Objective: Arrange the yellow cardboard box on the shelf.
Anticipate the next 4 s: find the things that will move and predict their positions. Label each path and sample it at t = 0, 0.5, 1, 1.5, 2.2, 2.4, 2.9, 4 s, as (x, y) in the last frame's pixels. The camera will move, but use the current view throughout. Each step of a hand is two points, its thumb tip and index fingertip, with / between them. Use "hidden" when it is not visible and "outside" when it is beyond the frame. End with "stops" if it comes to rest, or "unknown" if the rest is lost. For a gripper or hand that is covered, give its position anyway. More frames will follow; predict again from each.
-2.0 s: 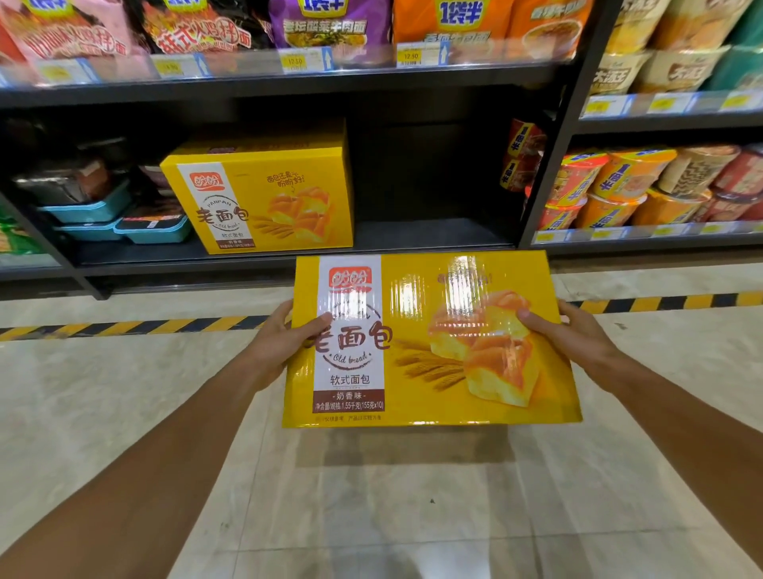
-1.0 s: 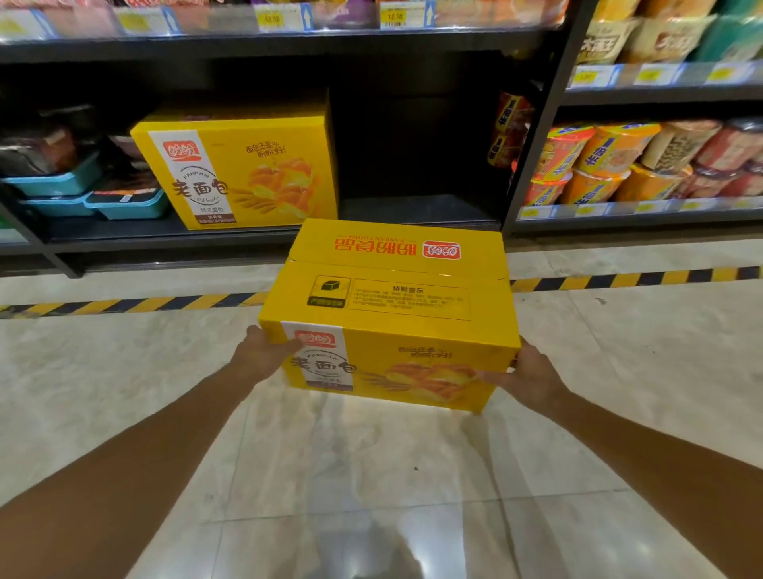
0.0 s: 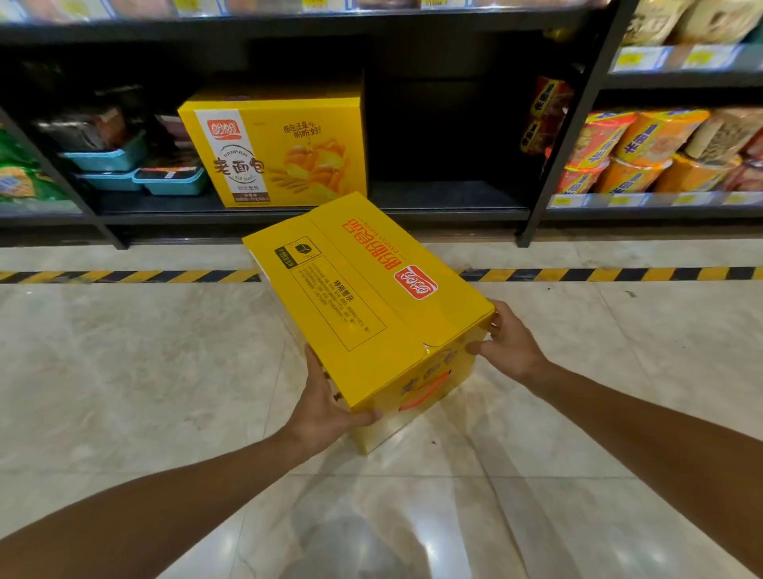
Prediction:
yellow cardboard bread box: (370, 315) (418, 301) (417, 287) (416, 248) (417, 239) (416, 243) (429, 302) (340, 288)
left hand: (385, 417)/(319, 334) (355, 371)/(343, 302) (358, 314)/(342, 292) (344, 229)/(333, 215) (345, 228)/(336, 211) (346, 234)/(335, 214) (360, 375)/(356, 317) (309, 354)/(271, 333)
right hand: (465, 350)/(477, 305) (479, 368)/(502, 335) (473, 310)/(487, 301) (504, 232)/(500, 216) (505, 224)/(502, 207) (505, 228)/(501, 209) (507, 354)/(498, 312) (373, 336)/(367, 322)

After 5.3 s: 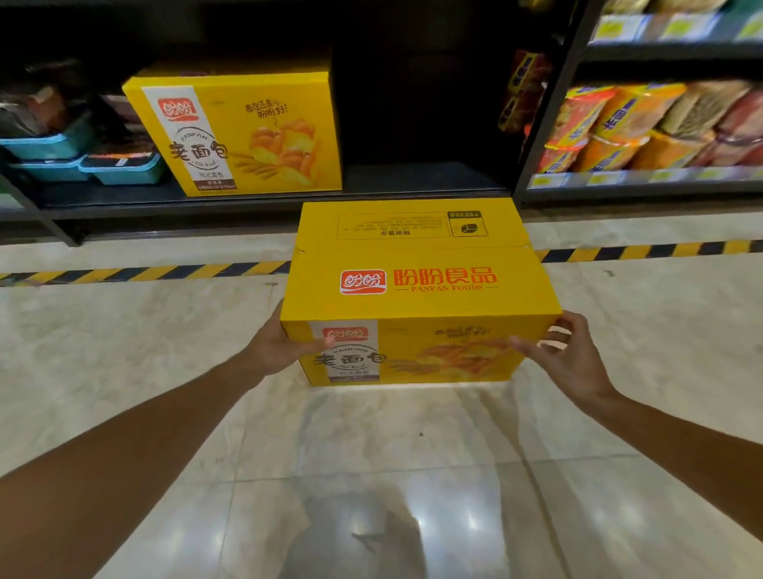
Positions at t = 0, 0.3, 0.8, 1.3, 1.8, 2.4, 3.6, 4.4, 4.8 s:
yellow cardboard bread box: (416, 294) (418, 294) (420, 280) (418, 268) (419, 275) (418, 315) (355, 313) (397, 305) (405, 304)
left hand: (322, 350)/(315, 304) (330, 351)/(322, 327) (313, 275)/(290, 255) (312, 269)/(292, 247) (315, 276)/(289, 251) (330, 375)/(303, 328) (359, 422)/(303, 335) (339, 389)/(323, 326) (341, 368)/(335, 326)
right hand: (515, 340)/(546, 317) (496, 337)/(521, 323) (542, 255)/(554, 247) (540, 254)/(546, 233) (536, 255)/(551, 235) (508, 370)/(528, 314) (443, 360)/(468, 327) (453, 401)/(474, 354) (466, 367)/(472, 346)

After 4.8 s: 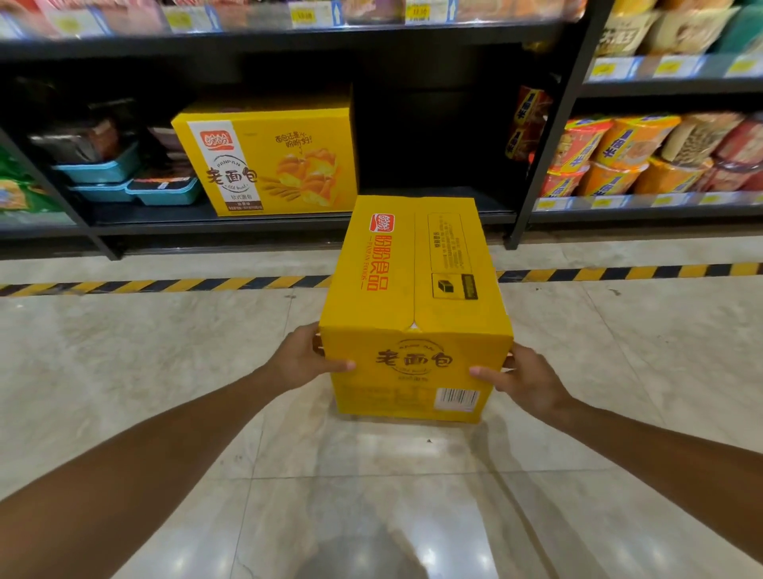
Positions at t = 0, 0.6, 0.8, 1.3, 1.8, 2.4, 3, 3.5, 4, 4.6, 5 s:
yellow cardboard bread box: (414, 310) (426, 265) (428, 265) (428, 269) (435, 304) (382, 307) (350, 287) (355, 280) (412, 309) (426, 320) (432, 306)
left hand: (355, 366)/(350, 331) (362, 257)/(350, 239) (361, 257)/(347, 238) (364, 257)/(349, 241) (369, 380)/(353, 341) (341, 397)/(301, 371) (317, 373)/(272, 326) (291, 357)/(273, 311) (323, 378)/(322, 339) (327, 367)/(323, 340) (344, 307)/(321, 286)
right hand: (469, 369)/(476, 351) (496, 235)/(492, 237) (501, 234)/(492, 237) (500, 240)/(490, 240) (495, 358)/(498, 328) (435, 428)/(431, 365) (423, 321)/(431, 292) (439, 288)/(464, 261) (506, 359)/(533, 327) (518, 351)/(533, 347) (524, 291)/(544, 283)

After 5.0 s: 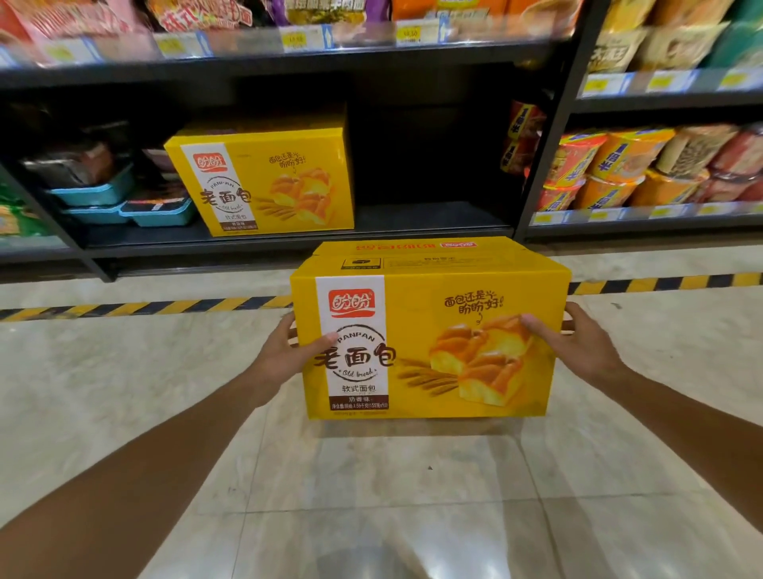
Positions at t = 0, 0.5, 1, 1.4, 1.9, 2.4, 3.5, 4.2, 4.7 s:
yellow cardboard bread box: (429, 331) (433, 326) (457, 314) (523, 220) (525, 146) (478, 153) (452, 165) (449, 156) (450, 155)
left hand: (338, 334)/(315, 310) (361, 347)/(341, 313) (388, 322)/(362, 295) (453, 221)/(409, 208) (430, 171)/(409, 143) (396, 182)/(384, 157) (393, 195)/(373, 182) (391, 200)/(351, 163) (402, 217)/(395, 152)
right hand: (524, 314)/(543, 303) (513, 325)/(528, 291) (549, 309)/(544, 280) (627, 214)/(620, 196) (639, 136)/(631, 127) (564, 172)/(582, 147) (515, 176)/(528, 163) (510, 181)/(549, 149) (501, 218)/(519, 147)

